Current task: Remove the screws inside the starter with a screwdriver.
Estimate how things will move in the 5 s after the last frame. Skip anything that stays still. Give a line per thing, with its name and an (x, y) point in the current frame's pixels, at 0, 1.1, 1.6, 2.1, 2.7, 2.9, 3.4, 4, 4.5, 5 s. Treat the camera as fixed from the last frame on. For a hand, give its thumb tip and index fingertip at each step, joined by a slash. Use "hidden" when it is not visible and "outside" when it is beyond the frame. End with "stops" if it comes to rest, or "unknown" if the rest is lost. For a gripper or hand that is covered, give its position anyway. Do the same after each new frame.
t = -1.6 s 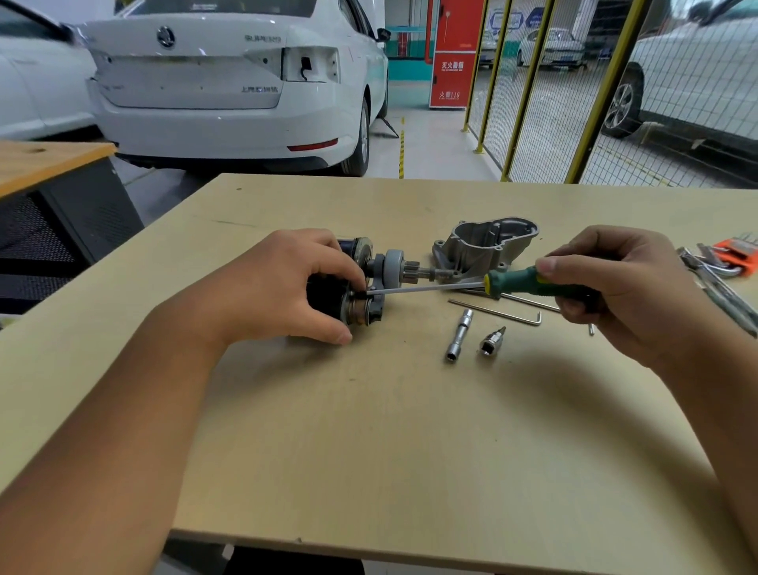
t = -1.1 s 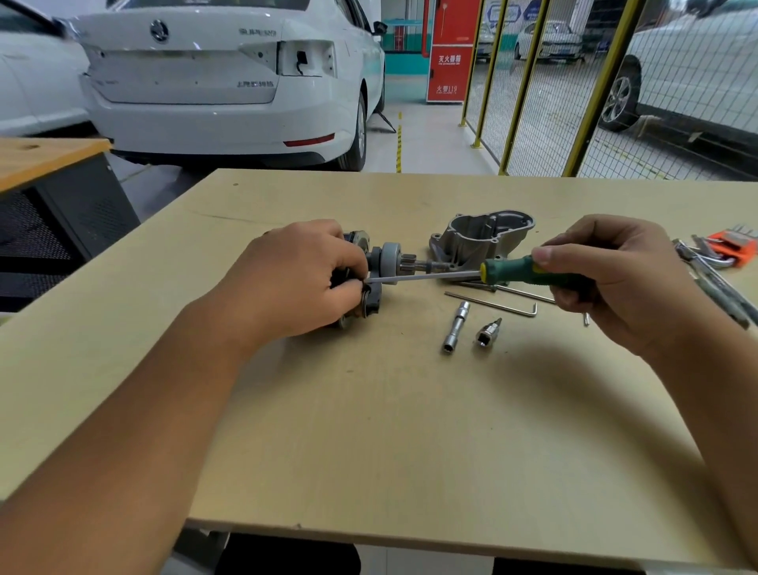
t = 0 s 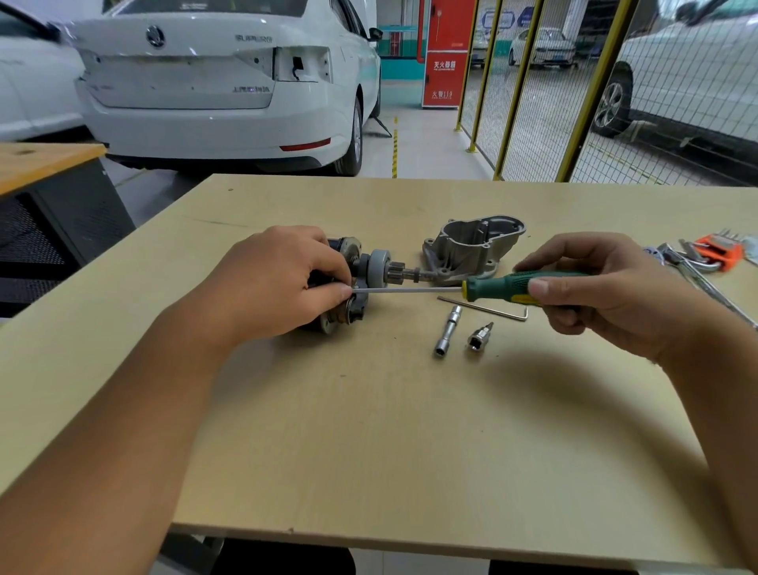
green and yellow screwdriver: (482, 289) (481, 290) (486, 274) (488, 273) (487, 284) (485, 275) (487, 277) (487, 276) (487, 278) (482, 282)
left hand: (348, 282)/(353, 287) (313, 340)/(315, 280) (323, 332)/(351, 258) (331, 326)/(363, 264) (330, 332)/(358, 256) (335, 325)/(357, 243) (334, 319)/(359, 267) (328, 318)/(350, 255) (334, 279)/(327, 259) (348, 250)/(323, 223)
right hand: (535, 294)/(520, 283) (526, 262)/(518, 275) (535, 258)/(529, 251) (534, 275)/(532, 247) (525, 253)/(514, 269) (530, 275)/(526, 249) (535, 239)/(516, 256) (535, 278)/(533, 256) (532, 240)/(521, 257) (527, 245)/(514, 268)

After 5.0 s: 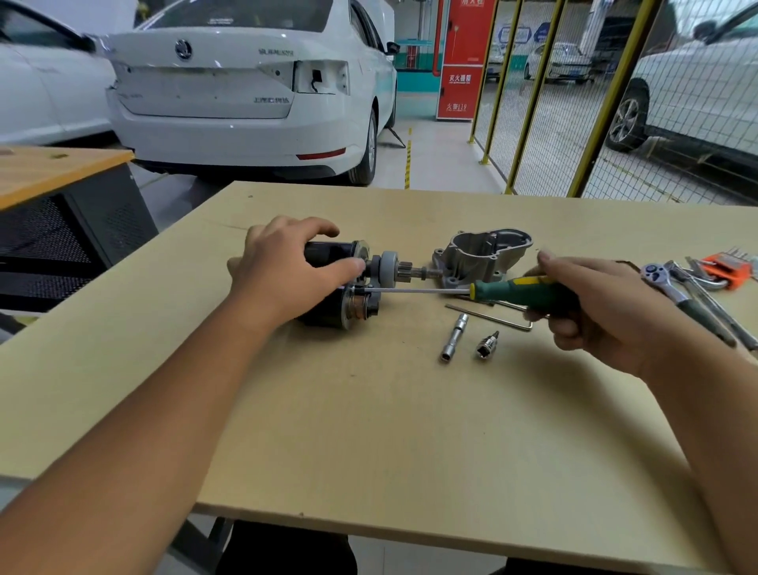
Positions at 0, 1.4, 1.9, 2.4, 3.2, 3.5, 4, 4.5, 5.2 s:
left hand: (361, 258)/(338, 231) (362, 269)/(346, 235) (360, 268)/(347, 235) (359, 261)/(346, 237) (347, 328)/(370, 273) (353, 327)/(370, 283) (364, 320)/(378, 276) (381, 308)/(376, 279) (374, 324)/(371, 282)
right hand: (532, 258)/(519, 280) (527, 300)/(522, 268) (528, 273)/(516, 275) (535, 259)/(520, 277) (528, 274)/(516, 286) (540, 256)/(522, 280) (539, 274)/(533, 274) (540, 287)/(541, 270) (544, 254)/(530, 269)

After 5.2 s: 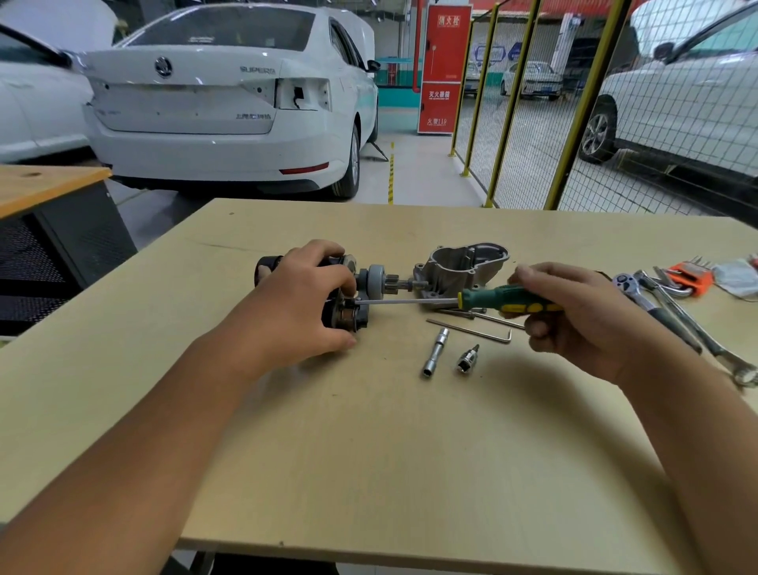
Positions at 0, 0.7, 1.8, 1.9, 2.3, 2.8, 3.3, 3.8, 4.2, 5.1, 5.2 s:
left hand: (356, 343)/(352, 300) (336, 354)/(354, 296) (345, 348)/(349, 301) (349, 320)/(354, 301) (341, 297)/(346, 297) (347, 298)/(347, 297) (337, 294)/(344, 296) stops
right hand: (517, 271)/(506, 285) (518, 287)/(506, 288) (520, 318)/(510, 283) (518, 319)/(509, 284) (518, 298)/(508, 289) (515, 308)/(508, 275) (516, 310)/(509, 277) (511, 299)/(504, 280) (516, 317)/(507, 282) (514, 318)/(502, 280) (509, 299)/(497, 286)

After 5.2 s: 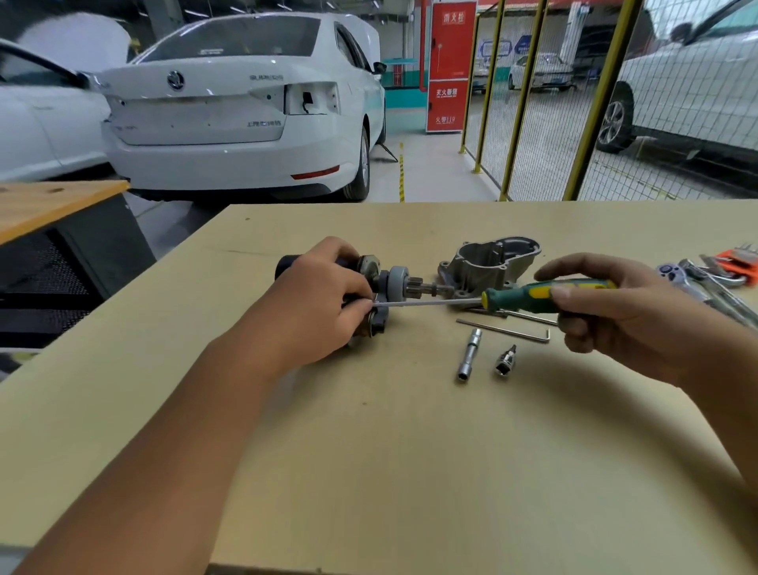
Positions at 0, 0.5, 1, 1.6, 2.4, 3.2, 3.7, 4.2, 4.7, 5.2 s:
green and yellow screwdriver: (500, 300) (498, 304) (499, 305) (502, 295) (501, 292) (500, 295) (500, 296) (498, 293) (515, 284) (532, 267)
black starter motor: (348, 292) (347, 294) (345, 299) (347, 289) (349, 286) (350, 284) (350, 278) (350, 278) (350, 276) (346, 281)
left hand: (366, 300)/(373, 302) (359, 307)/(371, 306) (347, 355)/(370, 298) (359, 341)/(374, 287) (369, 342)/(374, 286) (363, 291)/(364, 287) (359, 287)/(367, 289) (360, 287)/(371, 292) (363, 291)/(373, 290) (424, 358)/(431, 349)
right hand: (553, 295)/(535, 281) (551, 280)/(529, 291) (548, 300)/(529, 293) (552, 306)/(538, 278) (553, 295)/(543, 269) (550, 295)/(543, 277) (549, 273)/(538, 284) (548, 281)/(539, 278) (563, 266)/(565, 264) (582, 258)/(586, 259)

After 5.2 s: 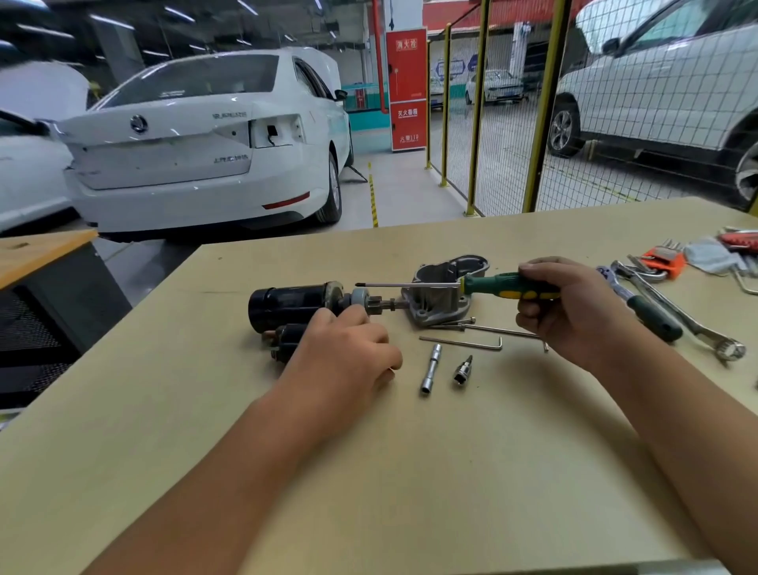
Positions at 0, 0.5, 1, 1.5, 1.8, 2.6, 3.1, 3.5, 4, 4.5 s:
green and yellow screwdriver: (476, 285) (479, 284) (480, 276) (471, 275) (473, 276) (454, 297) (452, 306) (452, 301) stops
black starter motor: (311, 314) (310, 321) (310, 313) (312, 344) (315, 344) (308, 348) (309, 350) (308, 348) (309, 348) (303, 352)
left hand: (389, 377)/(395, 369) (330, 385)/(322, 278) (308, 314)/(320, 299) (348, 292)/(328, 298) (346, 300)/(341, 294) (332, 292)/(349, 292) (336, 300)/(346, 293) stops
right hand: (517, 273)/(519, 274) (520, 270)/(526, 277) (524, 266)/(530, 274) (519, 264)/(527, 273) (522, 263)/(532, 271) (501, 278)/(508, 282) (498, 286)/(506, 288) (499, 284)/(504, 287) (499, 283)/(506, 282) (507, 260)/(494, 276)

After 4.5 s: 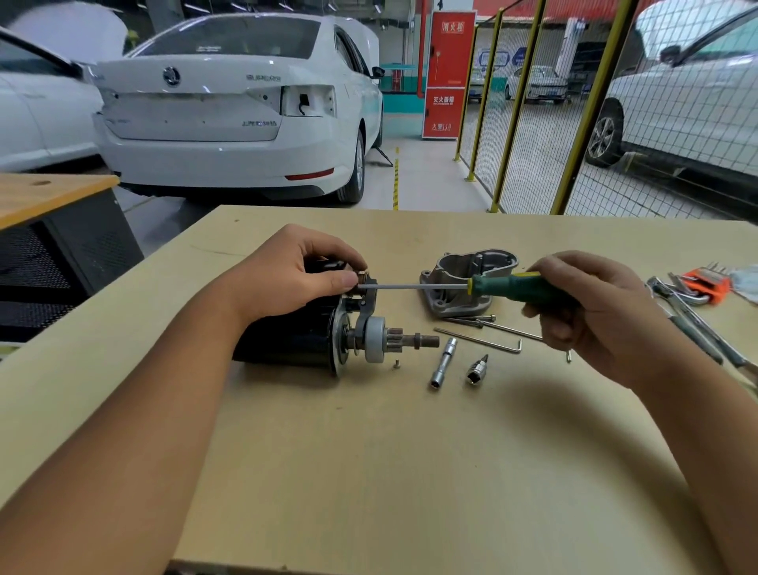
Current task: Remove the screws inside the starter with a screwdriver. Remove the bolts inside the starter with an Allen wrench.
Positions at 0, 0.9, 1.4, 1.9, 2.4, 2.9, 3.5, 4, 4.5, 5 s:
green and yellow screwdriver: (486, 286) (478, 288) (481, 290) (563, 261) (551, 277) (538, 296) stops
short silver Allen wrench: (480, 341) (480, 341) (480, 341) (480, 341) (480, 341) (475, 318) (406, 252) (384, 287) (376, 292) (380, 293)
left hand: (349, 275)/(361, 267) (346, 276)/(362, 274) (345, 276)/(361, 275) (354, 281)/(363, 277) (349, 287)/(362, 276) (351, 282)/(361, 277) (350, 291)/(363, 277) (340, 296)/(353, 282) stops
right hand: (548, 256)/(528, 273) (539, 279)/(523, 269) (530, 302)/(521, 282) (566, 278)/(592, 271) (488, 333)/(499, 325) (497, 315)/(503, 323) (418, 249)/(405, 256) (390, 284)/(389, 309) (385, 288)/(385, 313) (385, 294)/(388, 313)

